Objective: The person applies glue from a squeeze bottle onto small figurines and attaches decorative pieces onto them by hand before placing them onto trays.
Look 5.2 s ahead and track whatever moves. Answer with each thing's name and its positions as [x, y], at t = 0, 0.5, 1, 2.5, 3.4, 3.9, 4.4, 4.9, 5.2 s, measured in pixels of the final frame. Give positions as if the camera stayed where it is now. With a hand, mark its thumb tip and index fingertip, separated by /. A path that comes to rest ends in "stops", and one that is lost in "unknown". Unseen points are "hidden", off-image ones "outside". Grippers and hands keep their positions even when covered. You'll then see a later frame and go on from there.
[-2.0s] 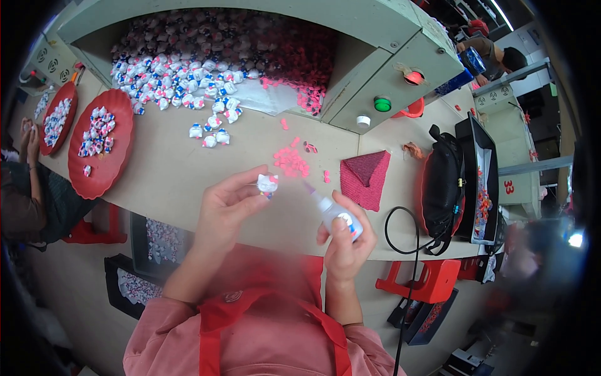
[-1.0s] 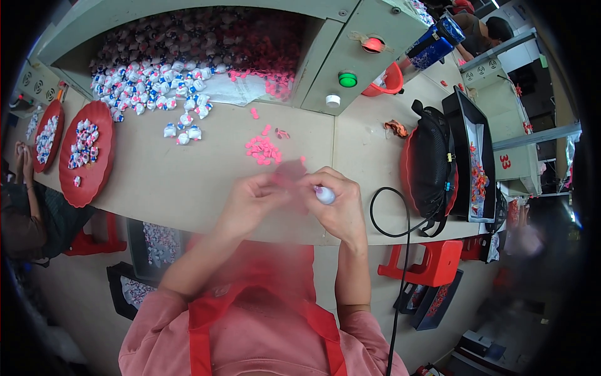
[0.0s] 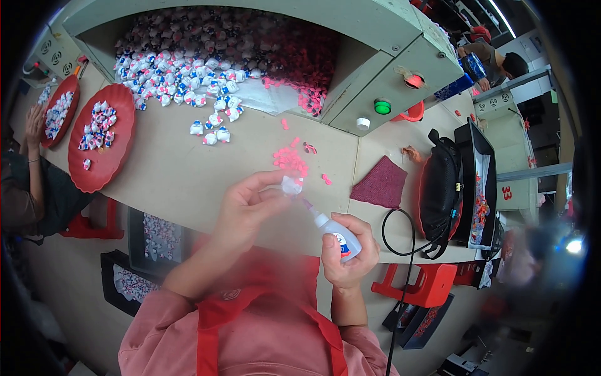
glue squeeze bottle: [340, 239] [350, 225] [339, 178] [336, 209] [333, 219] [334, 217] [322, 212] [279, 188] [298, 194]
white and blue cat figurine: [291, 186] [290, 184] [273, 183] [303, 194] [300, 206] [298, 209] [282, 207] [181, 160] [107, 142]
small pink decorative piece: [325, 177] [325, 177] hidden [305, 196] hidden hidden hidden hidden hidden
left hand: [285, 201]/[288, 175] [282, 200]/[286, 174] [268, 196]/[269, 171] [296, 204]/[300, 185] [283, 188]/[299, 186] [286, 212]/[290, 200] [276, 213]/[276, 199] [187, 166]/[183, 156] [162, 136]/[162, 114]
right hand: [325, 235]/[339, 218] [343, 223]/[345, 211] [330, 181]/[337, 178] [307, 203]/[314, 194] [314, 208]/[313, 196] [303, 214]/[304, 200] [290, 214]/[292, 197] [253, 191]/[259, 177] [283, 206]/[291, 184]

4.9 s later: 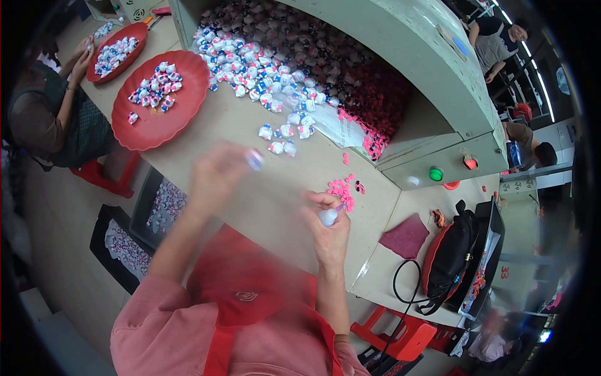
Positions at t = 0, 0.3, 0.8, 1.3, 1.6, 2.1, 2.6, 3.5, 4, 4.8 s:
glue squeeze bottle: [329, 216] [340, 226] [379, 251] [370, 279] [370, 278] [368, 281] [371, 281] [372, 229] [375, 218] [373, 249]
white and blue cat figurine: [254, 160] [172, 107] stops
white and blue cat figurine: [266, 133] [266, 133] [322, 199] [342, 216] [344, 218] [345, 220] [344, 220] [319, 208] [327, 215] [344, 221]
left hand: [249, 164]/[248, 154] [230, 126]/[240, 105] [318, 187]/[327, 182] [335, 231]/[342, 200] [334, 234]/[342, 204] [334, 233]/[349, 208] [335, 230]/[346, 208] [311, 220]/[318, 195] [319, 226]/[328, 202] [335, 230]/[347, 209]
right hand: [304, 211]/[313, 199] [322, 232]/[337, 214] [376, 256]/[384, 240] [362, 280]/[376, 262] [362, 276]/[378, 260] [359, 278]/[372, 261] [363, 276]/[379, 262] [356, 226]/[363, 218] [362, 211]/[363, 203] [347, 236]/[355, 232]

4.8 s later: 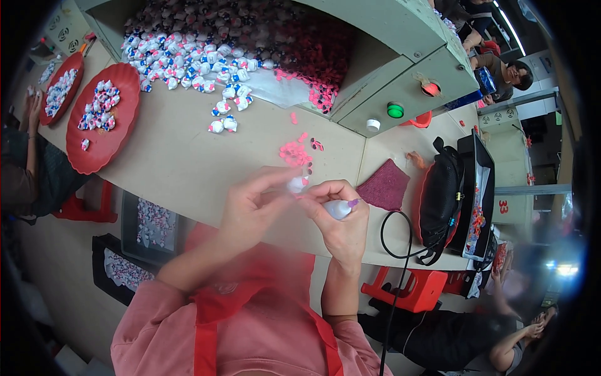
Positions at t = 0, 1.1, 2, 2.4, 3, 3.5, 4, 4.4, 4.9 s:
glue squeeze bottle: [339, 209] [307, 202] [326, 216] [312, 208] [285, 193] [308, 203] [342, 213] [356, 236] [344, 238]
white and blue cat figurine: [297, 185] [261, 181] [267, 199] [257, 196] [211, 162] [108, 130] stops
white and blue cat figurine: [222, 108] [222, 108] [222, 108] [222, 108] [222, 108] [246, 138] [285, 185] [294, 179] [294, 176]
small pink decorative piece: [299, 196] [273, 187] hidden hidden hidden hidden hidden hidden hidden
left hand: [291, 197]/[297, 172] [263, 193]/[268, 174] [270, 205]/[265, 189] [257, 198]/[253, 186] [196, 165]/[195, 154] [241, 109]/[247, 97] [280, 188]/[286, 164] [282, 181]/[291, 153] [288, 193]/[288, 155]
right hand: [306, 201]/[314, 194] [291, 205]/[299, 199] [301, 220]/[305, 207] [283, 212]/[285, 200] [255, 189]/[259, 180] [290, 202]/[302, 182] [330, 218]/[346, 197] [352, 239]/[364, 215] [331, 232]/[347, 214]

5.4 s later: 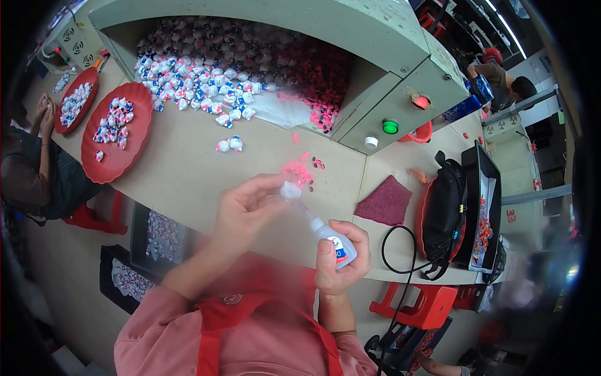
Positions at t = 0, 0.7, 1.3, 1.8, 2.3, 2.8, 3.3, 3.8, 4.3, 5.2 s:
glue squeeze bottle: [334, 245] [336, 251] [335, 251] [336, 189] [340, 226] [334, 217] [331, 222] [330, 227] stops
white and blue cat figurine: [291, 190] [288, 192] [287, 192] [270, 186] [298, 198] [295, 205] [296, 203] [297, 206] [295, 210] [298, 223]
left hand: [286, 208]/[288, 179] [280, 206]/[285, 176] [277, 205]/[284, 176] [260, 197]/[267, 171] [290, 210]/[296, 186] [288, 210]/[296, 193] [292, 209]/[296, 196] [293, 213]/[298, 197] [291, 216]/[295, 201] [289, 225]/[289, 211]
right hand: [322, 240]/[336, 225] [323, 245]/[338, 229] [323, 245]/[336, 229] [322, 191]/[327, 183] [307, 214]/[309, 206] [302, 211]/[311, 203] [302, 214]/[308, 203] [302, 217]/[312, 207] [304, 220]/[310, 211] [302, 228]/[307, 214]

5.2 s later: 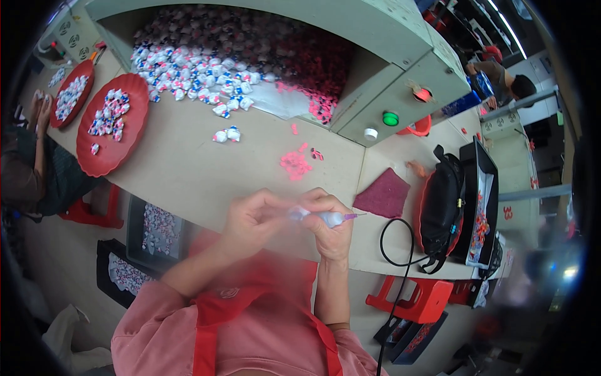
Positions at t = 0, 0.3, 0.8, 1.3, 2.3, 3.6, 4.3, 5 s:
glue squeeze bottle: [332, 219] [317, 213] [293, 196] [300, 189] [310, 203] [343, 220] [329, 189] [322, 191]
white and blue cat figurine: [298, 213] [287, 207] [257, 188] [124, 121] hidden hidden hidden hidden
white and blue cat figurine: [220, 136] [220, 136] [220, 136] [220, 136] hidden [294, 185] [224, 198] [223, 198]
left hand: [288, 216]/[289, 201] [280, 213]/[278, 200] [253, 194]/[254, 185] [126, 117]/[118, 106] [208, 105]/[209, 96] [286, 203]/[290, 174] [223, 206]/[219, 191] [222, 202]/[220, 188]
right hand: [302, 220]/[307, 204] [290, 210]/[295, 201] [272, 192]/[271, 190] [285, 180]/[291, 178] [295, 195]/[298, 193] [337, 226]/[350, 208] [321, 191]/[328, 181] [317, 195]/[324, 183]

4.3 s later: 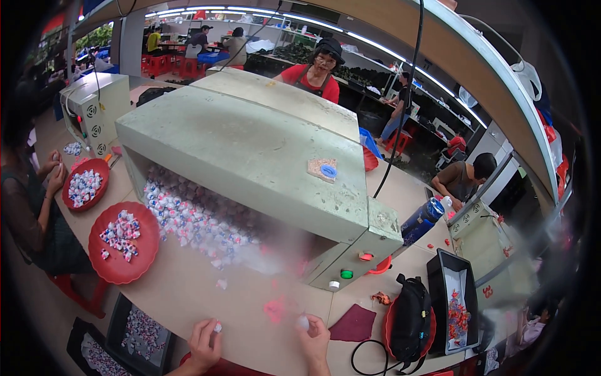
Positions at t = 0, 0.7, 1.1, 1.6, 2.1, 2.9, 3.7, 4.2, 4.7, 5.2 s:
glue squeeze bottle: [304, 323] [298, 326] [288, 321] [291, 325] [295, 329] [359, 300] [443, 355] [435, 370] [480, 375] [365, 352]
left hand: [217, 333]/[215, 323] [218, 331]/[217, 321] [213, 334]/[210, 322] [212, 329]/[210, 316] [217, 331]/[214, 320] [208, 322]/[206, 313] [219, 332]/[218, 321] [218, 326]/[218, 317] [212, 324]/[211, 313] [220, 332]/[220, 322]
right hand: [298, 326]/[303, 318] [294, 329]/[300, 319] [283, 326]/[291, 316] [286, 329]/[292, 317] [289, 330]/[296, 320] [351, 304]/[367, 291] [443, 351]/[447, 350] [435, 366]/[439, 365] [478, 373]/[480, 373] [359, 353]/[367, 345]

